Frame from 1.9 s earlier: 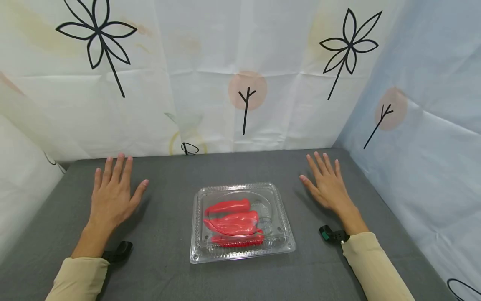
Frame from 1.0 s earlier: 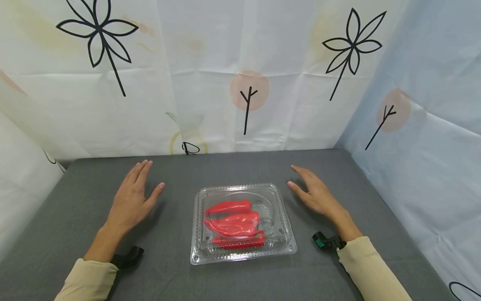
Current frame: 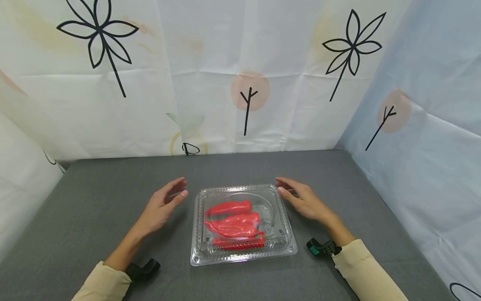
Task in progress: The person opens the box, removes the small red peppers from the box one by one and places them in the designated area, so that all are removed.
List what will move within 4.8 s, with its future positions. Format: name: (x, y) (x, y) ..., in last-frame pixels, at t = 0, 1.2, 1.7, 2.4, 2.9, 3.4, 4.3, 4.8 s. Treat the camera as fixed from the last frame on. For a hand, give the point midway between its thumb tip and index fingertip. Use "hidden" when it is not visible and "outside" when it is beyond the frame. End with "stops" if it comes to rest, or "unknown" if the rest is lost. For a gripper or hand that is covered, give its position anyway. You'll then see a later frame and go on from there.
clear plastic clamshell box: (242, 223) (237, 221) (232, 215) (229, 210) (225, 207) (224, 206) stops
red pepper: (232, 229) (227, 227) (223, 220) (220, 215) (216, 212) stops
red pepper: (240, 243) (235, 241) (230, 232) (228, 227) (224, 226) (223, 224) stops
left hand: (183, 187) (197, 199) (191, 194) (191, 193) (188, 191) stops
right hand: (278, 186) (271, 193) (268, 191) (267, 189) (264, 193) (263, 208) stops

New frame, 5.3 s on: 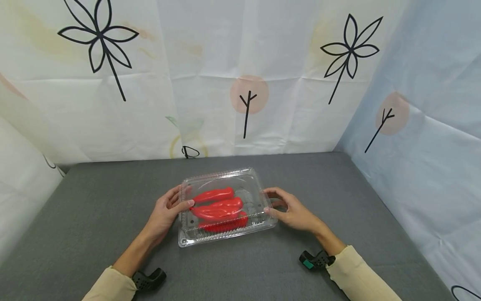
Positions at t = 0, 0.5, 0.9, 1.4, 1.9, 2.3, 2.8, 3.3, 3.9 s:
clear plastic clamshell box: (225, 207) (227, 208) (229, 210) (232, 210) (233, 211) (236, 207) (240, 200) stops
red pepper: (216, 212) (219, 214) (221, 216) (223, 217) (225, 217) (227, 213) (231, 205) stops
red pepper: (225, 224) (227, 227) (229, 228) (231, 228) (232, 229) (234, 225) (237, 218) stops
left hand: (187, 194) (188, 195) (190, 196) (192, 196) (193, 195) (194, 195) (198, 200) (203, 208) (205, 206)
right hand: (262, 203) (263, 201) (264, 202) (264, 199) (265, 200) (267, 199) (270, 195) stops

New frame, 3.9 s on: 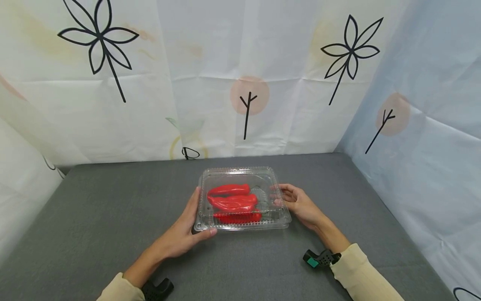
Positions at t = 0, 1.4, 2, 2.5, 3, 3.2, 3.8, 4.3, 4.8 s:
clear plastic clamshell box: (241, 200) (243, 199) (243, 199) (241, 199) (242, 197) (242, 197) (242, 198) (244, 202) (248, 211)
red pepper: (233, 205) (233, 205) (233, 208) (231, 213) (232, 218) (233, 221) (234, 226) (236, 233) (240, 245)
red pepper: (239, 218) (241, 217) (242, 219) (255, 215) (257, 217) (258, 219) (259, 223) (261, 230) (266, 240)
left hand: (205, 208) (203, 205) (203, 204) (199, 186) (200, 165) (202, 161) (201, 157) (201, 159) (204, 166)
right hand: (273, 195) (273, 195) (273, 195) (273, 196) (274, 198) stops

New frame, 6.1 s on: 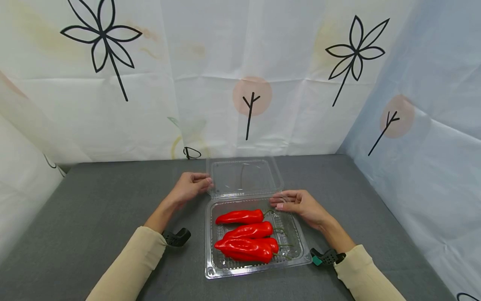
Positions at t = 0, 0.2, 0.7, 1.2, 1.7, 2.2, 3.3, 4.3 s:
red pepper: (245, 250) (245, 250) (245, 250) (245, 250) (245, 250) (245, 250) (246, 251) (229, 221)
left hand: (208, 179) (209, 180) (207, 180) (196, 178) (200, 184) (231, 214) (249, 251) (229, 222)

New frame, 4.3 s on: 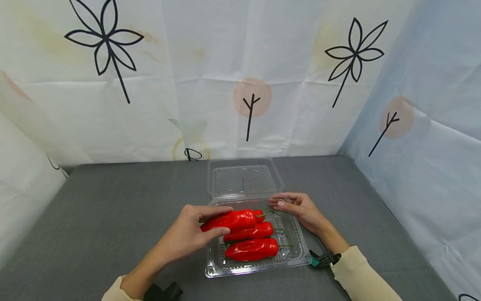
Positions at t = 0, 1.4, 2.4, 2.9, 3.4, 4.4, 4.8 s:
red pepper: (229, 222) (151, 177) (116, 188) (117, 191) stops
left hand: (230, 223) (143, 175) (106, 187) (107, 193) (106, 193) (120, 178) (170, 185)

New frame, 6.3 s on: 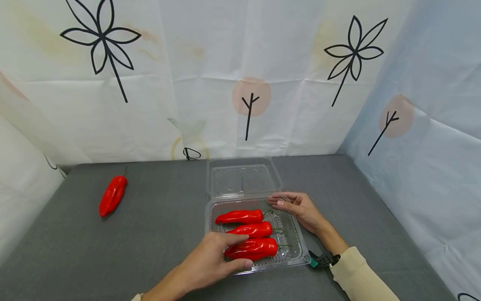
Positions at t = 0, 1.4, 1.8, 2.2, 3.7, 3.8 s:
left hand: (250, 253) (256, 266) (255, 266) (256, 266) (252, 255) (251, 254)

